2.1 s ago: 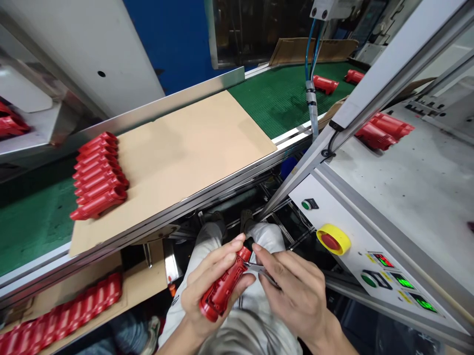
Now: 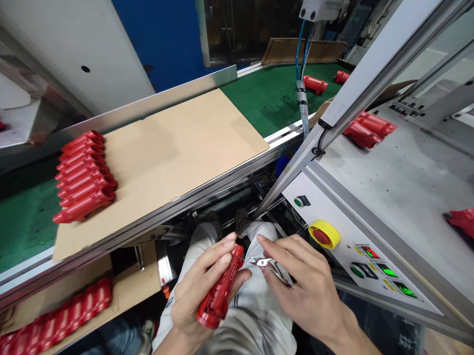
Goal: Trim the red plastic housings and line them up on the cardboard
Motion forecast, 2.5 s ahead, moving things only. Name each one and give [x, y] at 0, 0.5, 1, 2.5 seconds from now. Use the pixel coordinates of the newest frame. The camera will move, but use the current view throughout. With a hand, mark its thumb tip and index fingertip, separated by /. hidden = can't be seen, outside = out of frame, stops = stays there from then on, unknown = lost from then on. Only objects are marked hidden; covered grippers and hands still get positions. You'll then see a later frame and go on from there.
left hand: [240, 272]/[231, 256] [242, 274]/[234, 260] [241, 275]/[234, 257] [242, 289]/[236, 264]
right hand: [270, 262]/[258, 238] [267, 261]/[255, 240] [261, 266]/[254, 246] [265, 268]/[253, 246]

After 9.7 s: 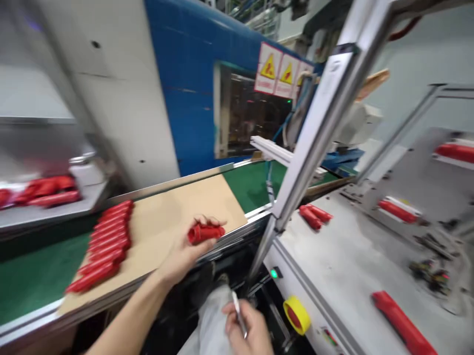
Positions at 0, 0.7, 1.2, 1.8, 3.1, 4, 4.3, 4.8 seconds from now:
small metal side cutters: [239, 314] [196, 309] [207, 310] [215, 306] [215, 321] [219, 322] [219, 323] [234, 303]
red plastic housing: [206, 233] [160, 316] [174, 321] [179, 313] [180, 340] [177, 342] stops
left hand: [215, 234]/[207, 225] [178, 311]/[151, 323] [191, 308]/[166, 340] [194, 308]/[171, 315] [196, 330]/outside [191, 325]/outside [191, 327]/outside [191, 326]/[163, 352]
right hand: [225, 311]/[224, 304] [203, 307]/[198, 279] [212, 307]/[208, 280] [219, 302]/[214, 279] [218, 317]/[213, 289] [226, 316]/[215, 287] [224, 317]/[216, 289] [225, 301]/[219, 289]

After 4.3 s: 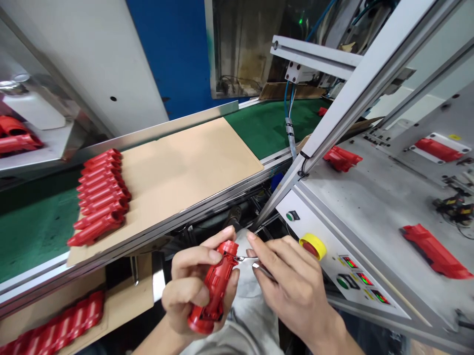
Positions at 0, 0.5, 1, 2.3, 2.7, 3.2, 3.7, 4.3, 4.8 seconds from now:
small metal side cutters: [258, 265] [270, 246] [270, 258] [268, 261] [268, 255] [280, 240] [273, 263] [260, 261] [273, 264]
red plastic housing: [214, 286] [210, 284] [217, 256] [235, 262] [232, 254] [234, 253] [241, 266] [241, 275] [241, 272]
left hand: [225, 270]/[205, 306] [225, 269]/[201, 296] [222, 251]/[232, 243] [227, 257]/[240, 252] [229, 248]/[241, 241] [232, 254]/[243, 242] [244, 271]/[249, 264] [237, 279]/[244, 278] [242, 277]/[249, 268]
right hand: [259, 258]/[249, 234] [259, 244]/[249, 234] [251, 264]/[246, 244] [249, 259]/[242, 251] [250, 256]/[247, 276] [263, 254]/[262, 250] [276, 262]/[265, 238] [260, 263]/[251, 260] [275, 260]/[268, 238]

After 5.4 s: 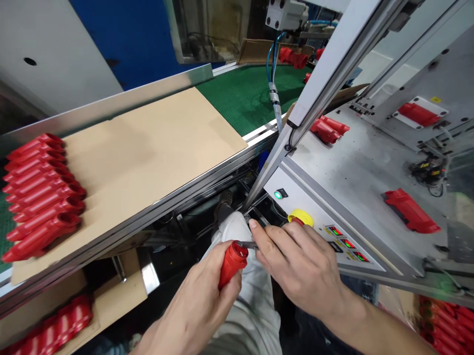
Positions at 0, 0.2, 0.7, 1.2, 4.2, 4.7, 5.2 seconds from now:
small metal side cutters: [252, 246] [252, 244] [253, 241] [259, 242] hidden [294, 230] [309, 256]
red plastic housing: [233, 263] [233, 263] [233, 261] [235, 261] hidden [66, 135] [66, 135]
red plastic housing: [293, 57] [293, 57] [293, 57] [293, 57] hidden [248, 242] [269, 294]

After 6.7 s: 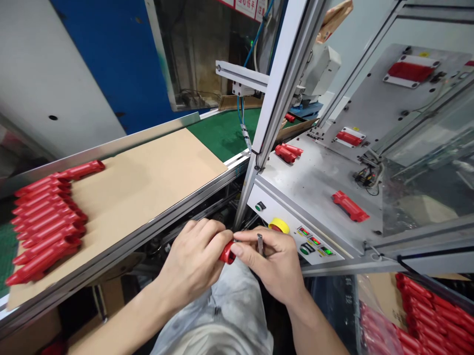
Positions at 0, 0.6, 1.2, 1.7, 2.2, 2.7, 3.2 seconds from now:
small metal side cutters: [260, 245] [252, 269] [253, 271] [256, 250] [239, 243] [217, 244] [221, 245]
red plastic housing: [227, 252] [220, 264] [213, 268] [202, 248] [204, 251] [202, 258] [204, 257]
left hand: [224, 243]/[231, 241] [219, 257]/[223, 258] [206, 257]/[215, 249] [203, 249]/[213, 244] [212, 251]/[218, 241] [203, 258]/[211, 239] [205, 255]/[213, 238]
right hand: [232, 249]/[232, 240] [228, 257]/[221, 257] [216, 275]/[218, 281] [241, 231]/[240, 228] [242, 247]/[234, 223] [231, 247]/[219, 221] [231, 249]/[222, 222]

